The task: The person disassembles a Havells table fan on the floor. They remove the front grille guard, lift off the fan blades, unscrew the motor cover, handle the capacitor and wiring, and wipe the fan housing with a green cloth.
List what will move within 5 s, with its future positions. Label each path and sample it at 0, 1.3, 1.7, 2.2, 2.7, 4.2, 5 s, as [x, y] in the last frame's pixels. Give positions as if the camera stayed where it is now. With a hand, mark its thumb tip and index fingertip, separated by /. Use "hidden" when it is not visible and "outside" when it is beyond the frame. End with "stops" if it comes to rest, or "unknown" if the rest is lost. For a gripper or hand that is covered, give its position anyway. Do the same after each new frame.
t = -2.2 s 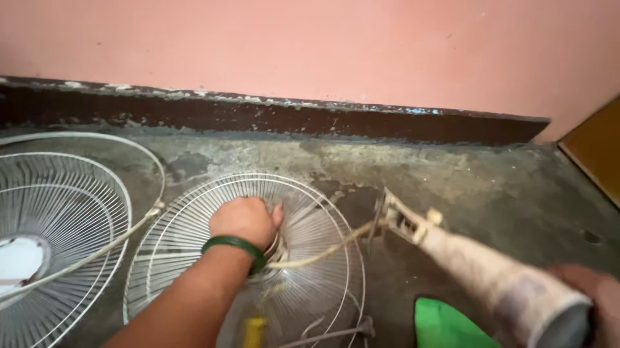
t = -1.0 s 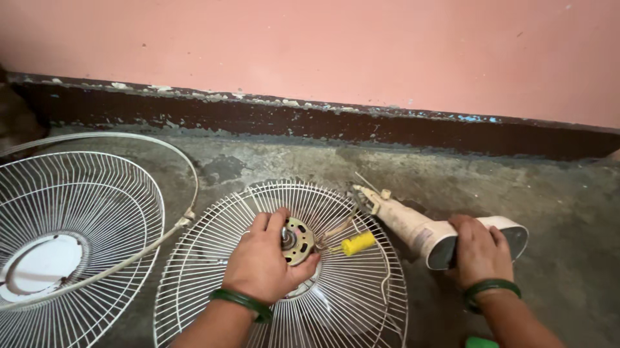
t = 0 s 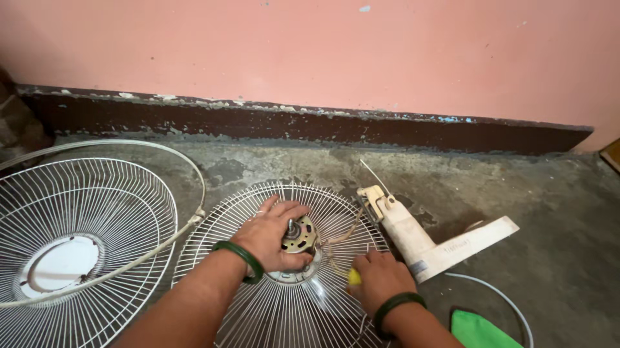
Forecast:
yellow capacitor: [355, 277] [304, 333] [295, 337] [293, 327] hidden hidden hidden
left hand: [304, 261]/[304, 206] [318, 301]/[326, 300] [317, 296]/[323, 285] [311, 289]/[317, 285] [317, 285]/[322, 289] [316, 288]/[318, 283] [316, 288]/[314, 282]
right hand: [348, 289]/[356, 269] [339, 294]/[330, 277] [345, 291]/[343, 284] [337, 292]/[335, 272] [339, 281]/[339, 282] [330, 293]/[328, 290] [332, 283]/[333, 284]

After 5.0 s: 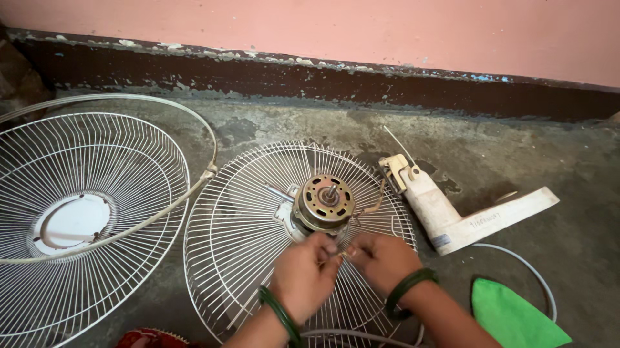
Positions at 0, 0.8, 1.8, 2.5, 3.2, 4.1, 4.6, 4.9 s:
left hand: [338, 261]/[336, 255] [332, 255]/[332, 255] [338, 257]/[339, 250] [341, 261]/[343, 257] [337, 263]/[340, 261] [324, 265]/[328, 265] [335, 262]/[342, 255] [326, 244]/[331, 242]
right hand: [354, 256]/[354, 257] [353, 257]/[354, 253] [348, 261]/[349, 260] [354, 248]/[361, 261] [358, 260]/[358, 254] [348, 269]/[347, 255] [347, 253]/[349, 265] [356, 248]/[355, 224]

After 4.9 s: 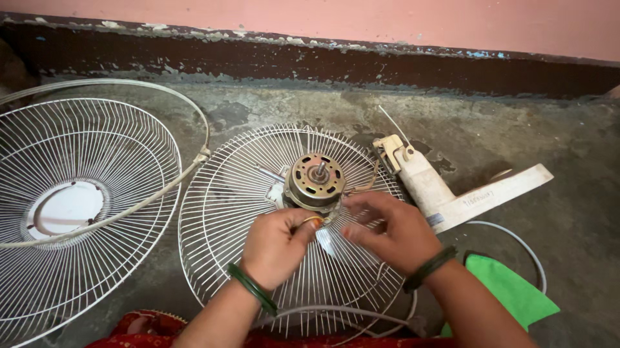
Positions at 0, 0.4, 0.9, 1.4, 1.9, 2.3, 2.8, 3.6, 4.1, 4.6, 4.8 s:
yellow capacitor: hidden hidden hidden hidden hidden hidden [350, 281] [446, 254] [371, 255] [405, 262] [429, 248]
left hand: [319, 226]/[323, 224] [323, 228]/[329, 225] [339, 242]/[334, 224] [334, 236]/[337, 239] [336, 244]/[341, 240] [336, 248]/[337, 252] [314, 206]/[341, 223] [317, 224]/[306, 229] [321, 227]/[324, 227] [328, 236]/[326, 234] [355, 235]/[346, 206]
right hand: [348, 229]/[346, 205] [342, 226]/[344, 221] [355, 226]/[363, 238] [354, 234]/[351, 212] [362, 229]/[359, 231] [373, 224]/[370, 225] [345, 235]/[352, 236] [421, 198]/[413, 195] [370, 204]/[362, 208] [383, 199]/[378, 205] [420, 183]/[413, 205]

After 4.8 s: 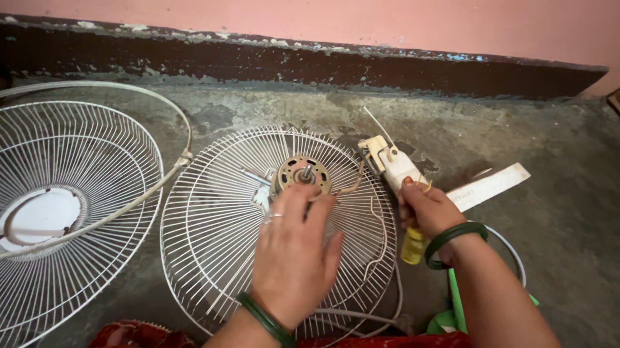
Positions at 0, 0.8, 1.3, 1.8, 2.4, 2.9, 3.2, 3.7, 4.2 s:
yellow capacitor: [414, 246] [410, 215] [404, 219] [391, 229] stops
left hand: [340, 234]/[331, 205] [411, 237]/[397, 217] [285, 246]/[284, 219] [301, 250]/[300, 249] [293, 237]/[294, 239] [292, 230]/[293, 232] [292, 228]/[292, 229] [296, 224]/[295, 221] [300, 228]/[298, 217]
right hand: [405, 181]/[399, 203] [415, 239]/[411, 230] [360, 231]/[355, 219] [321, 242]/[320, 218] [315, 237]/[317, 228] [305, 240]/[308, 228] [316, 230]/[319, 221] [306, 237]/[312, 231] [316, 228]/[319, 227]

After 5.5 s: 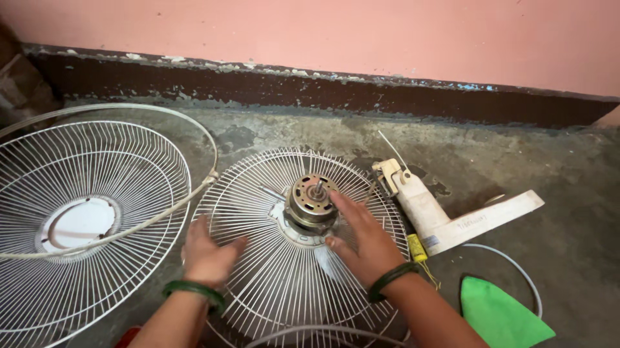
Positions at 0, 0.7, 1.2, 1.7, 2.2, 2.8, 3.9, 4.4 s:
metal fan motor: [313, 203] [313, 203] [308, 195] [321, 173] [321, 173] [324, 168] [327, 192] [331, 196]
white rear wire fan grille: [303, 242] [303, 242] [301, 236] [305, 220] [307, 220] [305, 214] [309, 220] [312, 223]
cream plastic fan stand: [441, 230] [441, 230] [441, 230] [441, 230] [442, 220] [432, 201] stops
left hand: [247, 241]/[201, 217] [292, 233]/[267, 196] [244, 244]/[208, 225] [265, 266]/[241, 222] [259, 258]/[199, 234] [241, 241]/[237, 254] [289, 190]/[291, 167] [304, 223]/[289, 183]
right hand: [328, 246]/[332, 193] [345, 243]/[354, 196] [307, 220]/[326, 184] [347, 218]/[357, 169] [445, 252]/[451, 211] [315, 191]/[327, 149] [329, 218]/[325, 162] [333, 220]/[330, 163]

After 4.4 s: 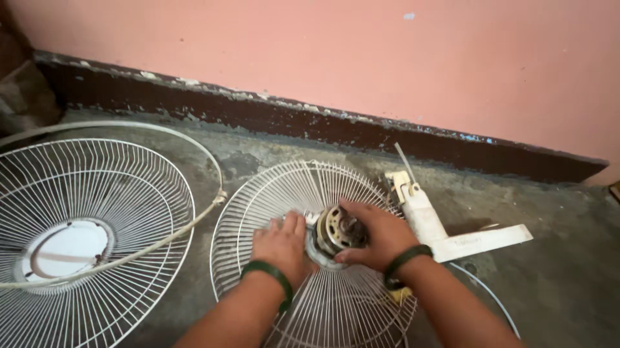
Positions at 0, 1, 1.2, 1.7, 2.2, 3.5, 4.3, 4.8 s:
cream plastic fan stand: [442, 244] [442, 244] [442, 244] [493, 238] [475, 260] [336, 327] [358, 315] [334, 318]
green cloth: outside outside outside outside outside outside outside [524, 264]
left hand: [310, 256]/[297, 215] [330, 269]/[286, 214] [331, 270]/[288, 214] [331, 269]/[286, 212] [328, 271]/[282, 212] [301, 259]/[307, 259] [299, 260]/[306, 256] [296, 255]/[303, 255]
right hand: [340, 255]/[341, 199] [371, 248]/[375, 247] [375, 248]/[380, 246] [427, 239]/[451, 213] [447, 266]/[473, 239] [343, 301]/[328, 252] [442, 342]/[445, 333] [539, 274]/[548, 250]

